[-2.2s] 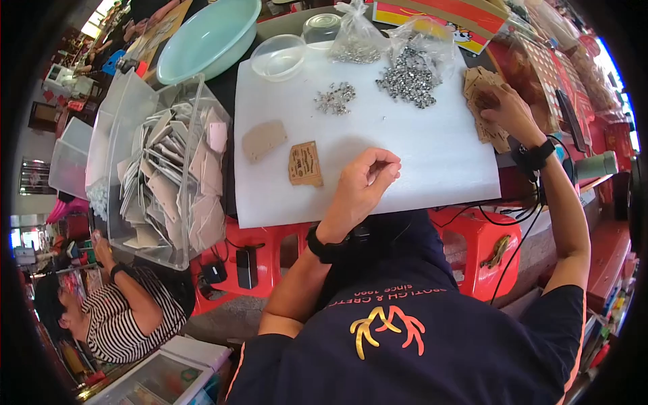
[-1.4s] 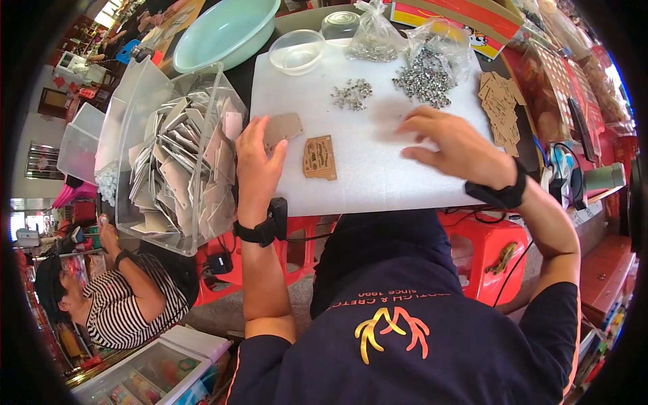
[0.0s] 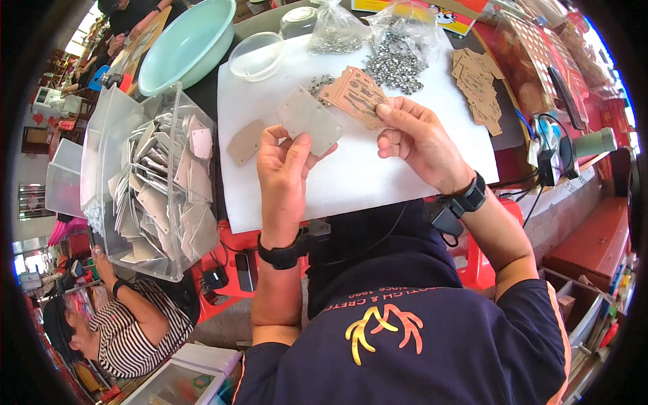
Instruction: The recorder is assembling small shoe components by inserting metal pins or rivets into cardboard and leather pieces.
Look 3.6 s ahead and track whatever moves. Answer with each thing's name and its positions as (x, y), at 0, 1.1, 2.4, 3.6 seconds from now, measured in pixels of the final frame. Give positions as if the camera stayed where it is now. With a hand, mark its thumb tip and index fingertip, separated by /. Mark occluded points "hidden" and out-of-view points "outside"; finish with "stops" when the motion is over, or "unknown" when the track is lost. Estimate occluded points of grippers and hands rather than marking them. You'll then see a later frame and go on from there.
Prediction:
brown printed leather label: (356, 97) (353, 128) (329, 129) (354, 137)
grey cardboard backing piece: (311, 120) (333, 122) (324, 123) (352, 129)
left hand: (304, 133)/(299, 126) (338, 136)/(340, 122) (323, 133)/(327, 123) (356, 138)/(350, 113)
right hand: (387, 107)/(384, 115) (365, 110)/(359, 88) (358, 137)/(365, 144) (367, 104)/(360, 109)

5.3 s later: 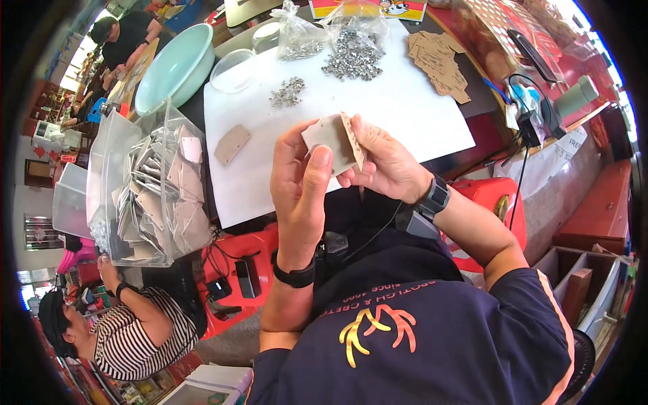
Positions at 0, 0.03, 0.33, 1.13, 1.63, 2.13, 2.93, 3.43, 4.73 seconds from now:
brown printed leather label: (352, 141) (353, 141) (335, 150) (361, 113) (370, 120) (370, 123) (392, 112) (417, 125) (348, 118)
grey cardboard backing piece: (330, 143) (330, 143) (316, 150) (352, 112) (362, 118) (360, 122) (380, 111) (392, 125) (339, 117)
left hand: (317, 148)/(317, 120) (316, 150)/(316, 122) (301, 158)/(304, 133) (341, 104)/(348, 98) (351, 109)/(360, 102) (359, 117)/(361, 108) (379, 108)/(382, 92) (383, 117)/(386, 99) (316, 117)/(323, 102)
right hand: (361, 115)/(329, 131) (360, 117)/(328, 133) (352, 122)/(331, 141) (375, 104)/(368, 120) (388, 107)/(366, 112) (397, 106)/(373, 117) (417, 96)/(388, 105) (430, 99)/(399, 122) (367, 95)/(359, 110)

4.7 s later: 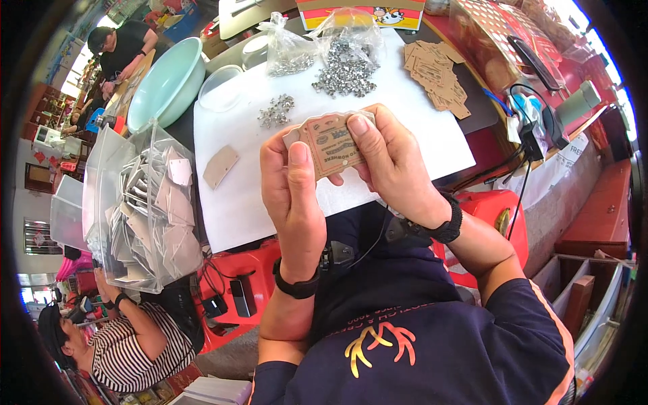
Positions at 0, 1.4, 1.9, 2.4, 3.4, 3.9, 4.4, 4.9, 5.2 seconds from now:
brown printed leather label: (334, 145) (332, 163) (326, 162) (310, 177) stops
grey cardboard backing piece: (324, 145) (320, 163) (314, 164) (303, 177) stops
left hand: (296, 147)/(306, 128) (311, 157)/(314, 144) (306, 161)/(311, 148) (288, 174)/(295, 166) (292, 176)/(299, 169) stops
right hand: (355, 119)/(347, 134) (349, 147)/(339, 160) (340, 147)/(331, 159) (324, 159)/(335, 172) (330, 111)/(329, 108) (327, 119)/(325, 117) (326, 121)/(329, 119) (325, 118)/(332, 112) (329, 115)/(334, 110)

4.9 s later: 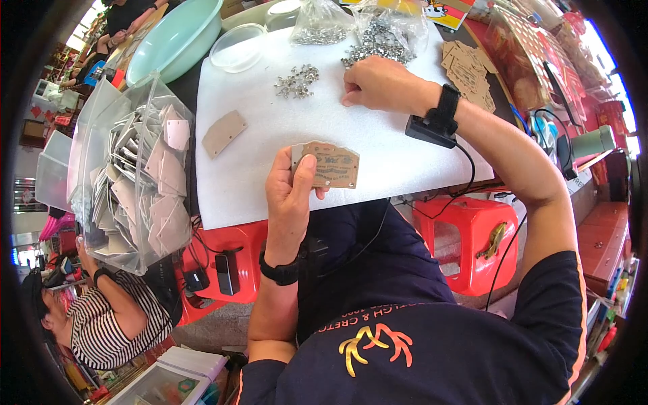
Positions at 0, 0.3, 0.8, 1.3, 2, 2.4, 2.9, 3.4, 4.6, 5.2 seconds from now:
brown printed leather label: (330, 165) (331, 164) (341, 160) (364, 160) (383, 182) (384, 182) (371, 169) (354, 159) (335, 158) (334, 158)
grey cardboard backing piece: (322, 163) (323, 162) (332, 157) (354, 155) (374, 175) (375, 175) (360, 163) (344, 154) (326, 156) (325, 155)
left hand: (308, 157)/(315, 152) (308, 156)/(316, 151) (320, 152)/(326, 145) (342, 147)/(345, 141) (372, 168)/(367, 161) (373, 171)/(368, 163) (361, 156)/(357, 147) (347, 148)/(345, 136) (313, 146)/(317, 136) (312, 148)/(315, 136)
right hand: (350, 98)/(358, 93) (355, 96)/(361, 92) (360, 98)/(364, 94) (352, 127)/(355, 129) (379, 153)/(380, 151) (383, 155)/(383, 156) (376, 155)/(365, 150) (362, 141)/(358, 136) (373, 76)/(373, 73) (362, 86)/(368, 90)

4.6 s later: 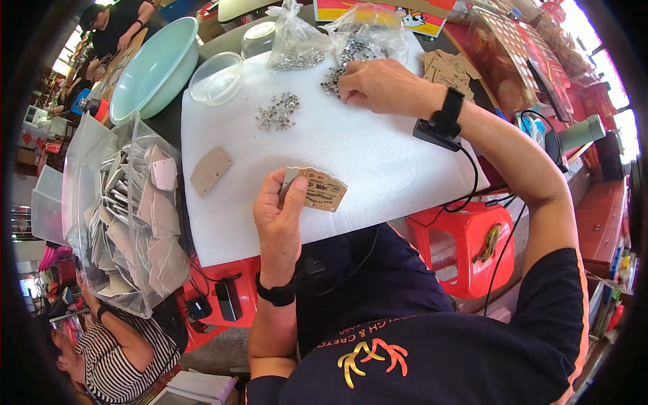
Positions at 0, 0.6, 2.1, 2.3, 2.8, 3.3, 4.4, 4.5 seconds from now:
brown printed leather label: (321, 190) (320, 189) (325, 189) (326, 188) (334, 192) (335, 191) (347, 201) (348, 201)
grey cardboard backing piece: (312, 188) (311, 187) (315, 186) (316, 186) (320, 188) (321, 188) (332, 195) (333, 195)
small silver rivet: hidden hidden hidden (341, 147) (323, 174) (324, 172) (333, 179) (333, 179)
left hand: (298, 181)/(301, 169) (297, 181)/(300, 168) (309, 180)/(308, 168) (310, 178)/(308, 168) (322, 178)/(313, 169) (322, 179)/(315, 172) (327, 191)/(316, 181) (327, 191)/(316, 180)
right hand: (354, 97)/(353, 94) (343, 111)/(349, 114) (370, 131)/(375, 127) (352, 149)/(357, 140) (336, 178)/(342, 169) (338, 175)/(342, 166) (343, 184)/(345, 176) (343, 184)/(345, 176)

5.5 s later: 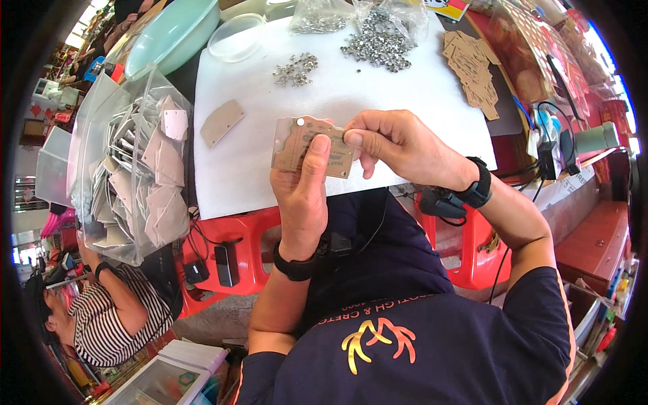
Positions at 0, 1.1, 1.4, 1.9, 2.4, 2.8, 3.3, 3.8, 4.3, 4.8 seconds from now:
brown printed leather label: (319, 148) (291, 143) (284, 149) (283, 149) (290, 145) (311, 136) (328, 131) (347, 136) (351, 142) (346, 141)
grey cardboard backing piece: (310, 146) (282, 141) (276, 147) (276, 148) (283, 143) (303, 133) (319, 128) (338, 129) (343, 136) (337, 134)
small silver rivet: (301, 122) (268, 120) (265, 126) (265, 128) (272, 122) (296, 109) (313, 102) (340, 106) (347, 114) (340, 112)
left hand: (316, 139)/(318, 120) (287, 140)/(284, 120) (283, 143)/(279, 128) (282, 146)/(277, 130) (291, 141)/(287, 124) (316, 131)/(313, 112) (330, 128)/(328, 106) (354, 132)/(356, 113) (358, 140)/(361, 124) (352, 137)/(353, 119)
right hand: (349, 136)/(345, 148) (314, 125)/(334, 135) (316, 68)/(324, 73) (316, 80)/(322, 77) (361, 106)/(365, 104) (356, 105)/(364, 104) (353, 108)/(356, 108) (370, 120)/(365, 128) (377, 126)/(374, 138) (371, 127)/(362, 136)

